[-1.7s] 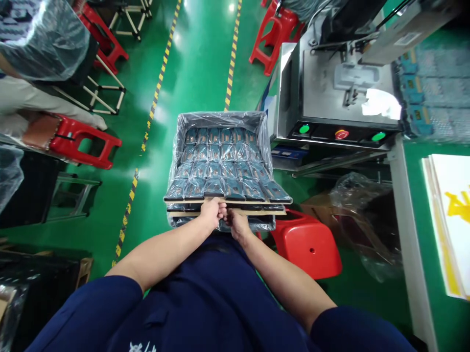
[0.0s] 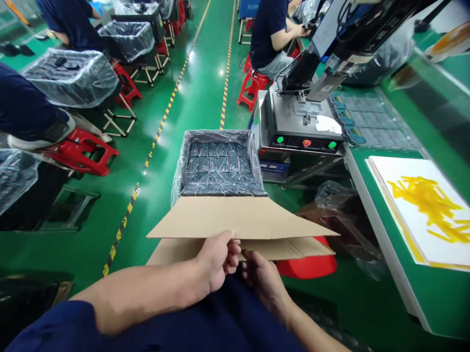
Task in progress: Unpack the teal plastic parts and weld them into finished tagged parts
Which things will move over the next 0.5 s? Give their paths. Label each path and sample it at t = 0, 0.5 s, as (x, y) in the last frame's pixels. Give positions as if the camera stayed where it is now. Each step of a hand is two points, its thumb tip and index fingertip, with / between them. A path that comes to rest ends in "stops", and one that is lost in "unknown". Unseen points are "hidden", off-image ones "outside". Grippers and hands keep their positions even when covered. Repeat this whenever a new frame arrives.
cardboard sheet with bagged teal parts: (234, 217) (256, 278)
cardboard sheet with bagged teal parts: (246, 248) (273, 323)
left hand: (230, 232)/(236, 239) (243, 298)/(257, 327)
right hand: (244, 250)/(243, 256) (275, 319)/(269, 326)

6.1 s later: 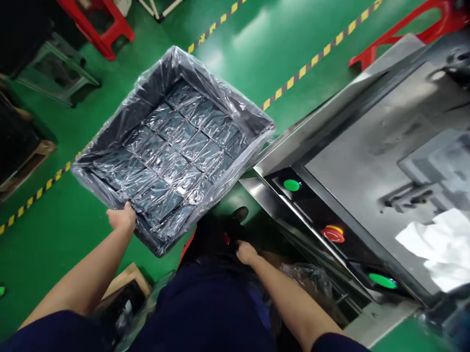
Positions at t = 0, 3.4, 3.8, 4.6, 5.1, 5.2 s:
black crate lined with clear plastic: (173, 152) (187, 155) (176, 156) stops
left hand: (131, 204)/(117, 210) (179, 229)/(175, 217) (151, 221)/(159, 202) (185, 204)/(185, 193) stops
right hand: (237, 250)/(235, 247) (236, 231)/(234, 227) (224, 229)/(227, 221) (179, 201)/(182, 196) (182, 199)/(184, 196) (182, 197)/(185, 197)

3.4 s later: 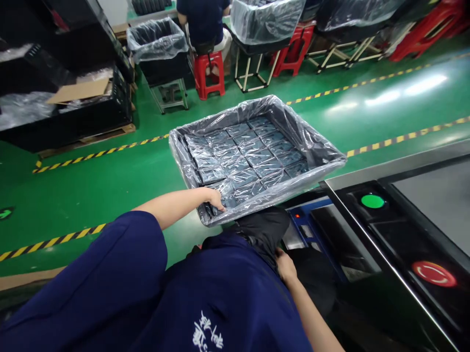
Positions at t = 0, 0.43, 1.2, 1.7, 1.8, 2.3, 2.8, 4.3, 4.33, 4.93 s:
clear plastic bags: hidden hidden (250, 181) (250, 183) (249, 183) (255, 181) (270, 188) (282, 194) (281, 196) (272, 212)
teal plastic part with cutouts: hidden hidden (247, 178) (247, 178) (246, 178) (245, 178) (245, 185) (258, 161) stops
left hand: (226, 213)/(220, 204) (225, 182)/(231, 174) (244, 190)/(247, 183) (245, 190)/(249, 185) (244, 190)/(248, 184) (236, 187)/(237, 177) (237, 193)/(248, 179) (227, 210)/(224, 208) (227, 210)/(225, 208) (224, 203)/(226, 200)
right hand: (273, 253)/(269, 250) (275, 232)/(276, 230) (255, 177)/(255, 177) (256, 178)/(255, 179) (256, 177)/(254, 180) (273, 166)/(271, 170) (282, 162)/(279, 174) (307, 164)/(302, 175) (303, 166)/(299, 177) (282, 183)/(282, 194)

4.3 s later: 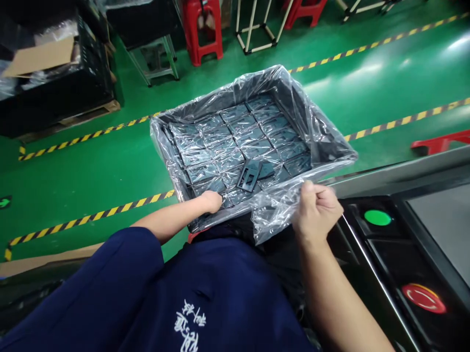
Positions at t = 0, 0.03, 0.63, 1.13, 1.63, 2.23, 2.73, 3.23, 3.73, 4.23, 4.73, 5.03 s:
clear plastic bags: (273, 214) (272, 215) (261, 229) (253, 234) (241, 235) (247, 235) (246, 230) (254, 210) (267, 207) (268, 220) (265, 227) (262, 228)
flat teal plastic part: (214, 188) (214, 188) (216, 188) (209, 191) (232, 198) (230, 193) (235, 194) (251, 183) (260, 195) (271, 191) stops
left hand: (217, 211)/(215, 208) (217, 210)/(216, 208) (214, 204)/(217, 199) (203, 190)/(205, 186) (227, 200)/(230, 193) (219, 208)/(221, 200) (232, 199)/(233, 196) (215, 192)/(217, 181) (220, 195)/(215, 193) (217, 199)/(220, 181) (219, 202)/(215, 182) (220, 201)/(211, 183)
right hand: (307, 183)/(300, 191) (303, 184)/(296, 192) (275, 198)/(275, 207) (256, 198)/(258, 206) (232, 200)/(237, 196) (241, 204)/(241, 201) (241, 200)/(238, 192) (264, 187)/(260, 190) (302, 186)/(293, 190) (303, 194)/(294, 201) (291, 197)/(285, 206) (286, 198)/(282, 207)

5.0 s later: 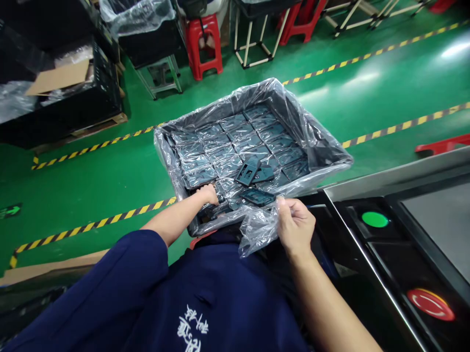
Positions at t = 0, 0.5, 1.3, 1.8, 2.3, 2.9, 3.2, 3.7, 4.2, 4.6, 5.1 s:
clear plastic bags: (258, 230) (261, 233) (264, 240) (238, 231) (237, 223) (232, 213) (229, 213) (239, 223) stops
flat teal plastic part: hidden (219, 200) (218, 191) (220, 189) (228, 190) (228, 189) (226, 188) stops
left hand: (220, 206)/(212, 189) (217, 210)/(215, 188) (210, 198)/(210, 190) (218, 200)/(218, 187) (228, 201)/(227, 187) (230, 200)/(229, 186) (231, 197)/(230, 187) (225, 198)/(226, 188) stops
right hand: (279, 199)/(277, 209) (282, 202)/(278, 212) (263, 207)/(268, 209) (227, 196)/(232, 180) (239, 190)/(238, 194) (248, 193)/(242, 191) (241, 195)/(235, 191) (230, 189)/(232, 187) (231, 190)/(230, 190) (237, 185)/(236, 189) (231, 188)/(236, 187)

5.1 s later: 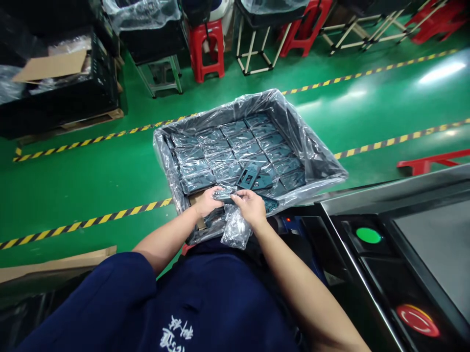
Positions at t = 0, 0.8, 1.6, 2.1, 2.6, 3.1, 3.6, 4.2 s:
clear plastic bags: (236, 229) (237, 228) (241, 223) (240, 222) (235, 217) (263, 174) (282, 185) (276, 206)
flat teal plastic part: (223, 196) (222, 196) (225, 194) (218, 192) (221, 191) (232, 213) stops
left hand: (224, 205)/(225, 192) (224, 206)/(227, 194) (221, 201)/(225, 196) (220, 195)/(221, 186) (217, 195)/(220, 182) (214, 204)/(215, 198) unknown
right hand: (231, 196)/(235, 194) (232, 196)/(232, 200) (237, 190)/(239, 187) (235, 190)/(235, 195) (237, 190)/(234, 193) (292, 159)/(283, 164) (342, 172)/(321, 181) (296, 185)/(311, 202)

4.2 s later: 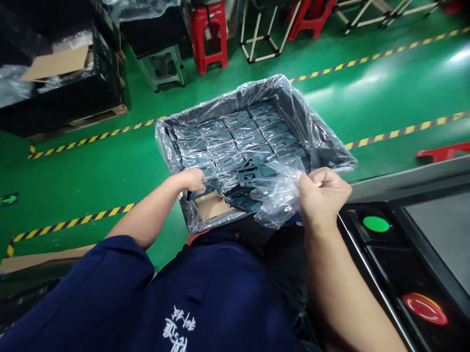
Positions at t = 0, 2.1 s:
clear plastic bags: (278, 194) (250, 216)
right hand: (298, 171)/(314, 188) (263, 187)/(260, 193)

